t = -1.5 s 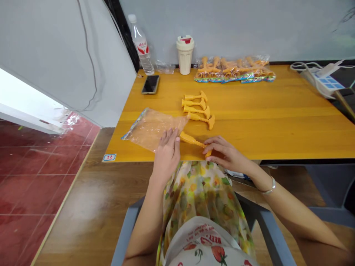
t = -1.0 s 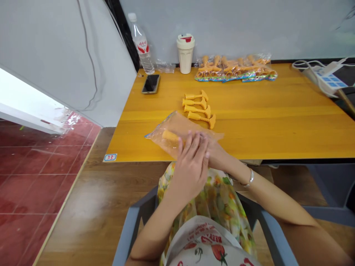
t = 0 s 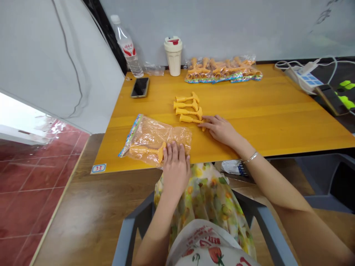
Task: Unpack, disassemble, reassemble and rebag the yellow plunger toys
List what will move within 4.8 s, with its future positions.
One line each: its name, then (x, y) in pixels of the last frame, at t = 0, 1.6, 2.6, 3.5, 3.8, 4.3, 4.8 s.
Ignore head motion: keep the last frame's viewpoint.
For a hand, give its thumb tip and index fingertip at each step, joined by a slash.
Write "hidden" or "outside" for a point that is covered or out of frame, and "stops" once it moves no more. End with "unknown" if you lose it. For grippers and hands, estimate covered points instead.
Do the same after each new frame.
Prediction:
clear plastic bag with colorful header: (157, 142) (168, 142) (174, 135) (161, 140) (162, 141) (169, 142) (167, 150)
yellow hammer-shaped plunger toy: (148, 151) (148, 151) (148, 151) (148, 151) (148, 151) (148, 151) (155, 162)
yellow hammer-shaped plunger toy: (192, 120) (164, 134) (162, 135) (162, 135) (162, 135) (162, 135) (163, 144)
yellow hammer-shaped plunger toy: (189, 112) (189, 112) (186, 114) (210, 130) (221, 136) (179, 145) (160, 152)
left hand: (187, 156)/(183, 145) (192, 160)/(192, 139) (195, 151)/(183, 138) (205, 154)/(190, 137) (187, 146)/(189, 148) (199, 156)/(202, 156) (194, 159)/(191, 150)
right hand: (210, 127)/(199, 124) (177, 140)/(173, 134) (200, 121)/(192, 116) (224, 127)/(221, 130) (239, 132)/(233, 136) (197, 139)/(197, 147) (180, 145)/(179, 150)

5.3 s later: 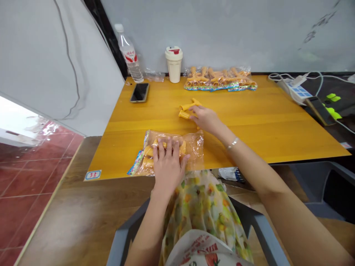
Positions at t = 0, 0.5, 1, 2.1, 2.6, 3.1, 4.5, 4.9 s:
clear plastic bag with colorful header: (168, 154) (167, 152) (163, 152) (170, 152) (165, 146) (172, 142) (168, 140) (165, 142)
yellow hammer-shaped plunger toy: (151, 163) (151, 163) (151, 163) (163, 161) hidden hidden hidden hidden
yellow hammer-shaped plunger toy: (152, 151) (152, 151) (152, 151) (167, 153) hidden hidden hidden hidden
yellow hammer-shaped plunger toy: (189, 116) (221, 118) (249, 148) (185, 147) (170, 141) (175, 133) hidden hidden
yellow hammer-shaped plunger toy: (190, 105) (190, 105) (190, 105) (190, 105) (190, 105) (190, 105) (189, 138) (193, 141)
left hand: (187, 155)/(179, 142) (193, 149)/(180, 134) (196, 157)/(194, 149) (205, 163)/(209, 166) (188, 155)/(190, 157) (150, 144)/(150, 139) (144, 143)/(142, 137) (186, 146)/(175, 140)
right hand: (191, 116)/(189, 111) (221, 114)/(223, 101) (261, 146)/(265, 143) (198, 156)/(203, 150) (186, 151)/(181, 136) (189, 134)/(189, 131) (200, 137)/(200, 131) (202, 143)/(203, 138)

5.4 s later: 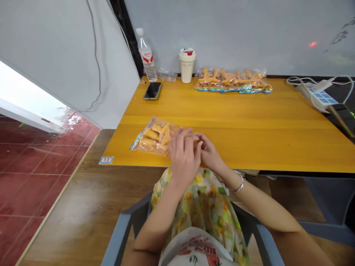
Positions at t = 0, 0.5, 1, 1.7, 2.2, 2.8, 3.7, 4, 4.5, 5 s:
clear plastic bag with colorful header: (159, 137) (159, 135) (167, 139) (173, 144) (176, 146) (200, 130) (202, 131) (200, 130) (203, 127) (209, 130)
left hand: (199, 142)/(196, 138) (184, 144)/(186, 146) (194, 154)/(196, 157) (197, 162)/(200, 164) (200, 164)/(203, 166) (201, 163)/(205, 156) (183, 139)/(182, 144) (183, 136)/(181, 144) (201, 149)/(209, 141) (197, 142)/(210, 127)
right hand: (189, 145)/(192, 139) (181, 150)/(180, 143) (190, 148)/(186, 136) (194, 150)/(190, 140) (200, 137)/(200, 142) (185, 145)/(183, 146) (216, 144)/(215, 150) (214, 139)/(216, 148) (215, 137)/(219, 145) (220, 149)/(212, 135)

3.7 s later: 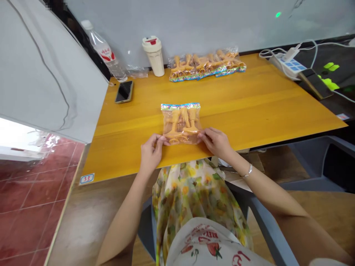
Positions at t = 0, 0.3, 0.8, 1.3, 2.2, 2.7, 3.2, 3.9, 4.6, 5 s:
clear plastic bag with colorful header: (181, 124) (180, 124) (181, 121) (185, 123) (267, 87) (255, 73) (247, 64) (252, 58) stops
left hand: (163, 137)/(165, 142) (164, 134)/(164, 143) (185, 143)/(190, 133) (178, 137)/(187, 119) (205, 115)/(198, 105) (198, 122)/(200, 103) (198, 124)/(200, 106) (203, 115)/(200, 107) (202, 111)/(200, 105) (201, 111)/(198, 105)
right hand: (199, 134)/(199, 140) (197, 129)/(200, 138) (197, 127)/(202, 135) (202, 139)/(190, 127) (281, 70)/(282, 75) unknown

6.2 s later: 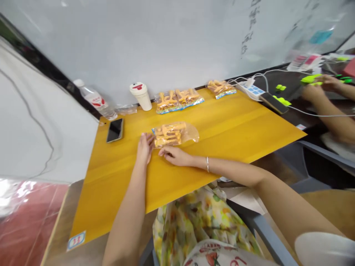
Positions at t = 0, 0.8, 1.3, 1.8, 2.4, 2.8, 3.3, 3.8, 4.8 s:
clear plastic bag with colorful header: (174, 134) (167, 141) (171, 139) stops
bunch of yellow plunger toys: (169, 135) (161, 141) (166, 141) (166, 141) (167, 142) (167, 140) (168, 141) stops
left hand: (142, 133)/(148, 133) (153, 138)/(146, 133) unknown
right hand: (165, 156)/(161, 157) (183, 125)/(186, 132) (184, 124)/(182, 125) (177, 127)/(181, 134) (175, 132)/(177, 133) (174, 133)/(172, 131) unknown

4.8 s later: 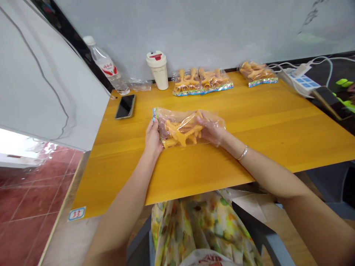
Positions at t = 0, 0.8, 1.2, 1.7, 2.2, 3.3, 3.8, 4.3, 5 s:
clear plastic bag with colorful header: (187, 128) (127, 107) (122, 101) (141, 87) (142, 93) (139, 77) (142, 84) (146, 92) (154, 101)
bunch of yellow plunger toys: (183, 132) (195, 116) (186, 128) (185, 128) (186, 132) (189, 134) (189, 134) (189, 134) (189, 137)
left hand: (158, 115)/(161, 117) (105, 109)/(113, 106) (110, 116)/(107, 107) (137, 97)/(131, 90) (144, 103)/(140, 98) (138, 88)/(136, 79) unknown
right hand: (195, 117)/(192, 117) (207, 104)/(208, 106) (196, 117)/(196, 115) (194, 116)/(196, 115) (196, 115)/(197, 112) (198, 112)/(198, 112) (197, 112)/(198, 112) (197, 112)/(197, 114) (192, 121)/(190, 125)

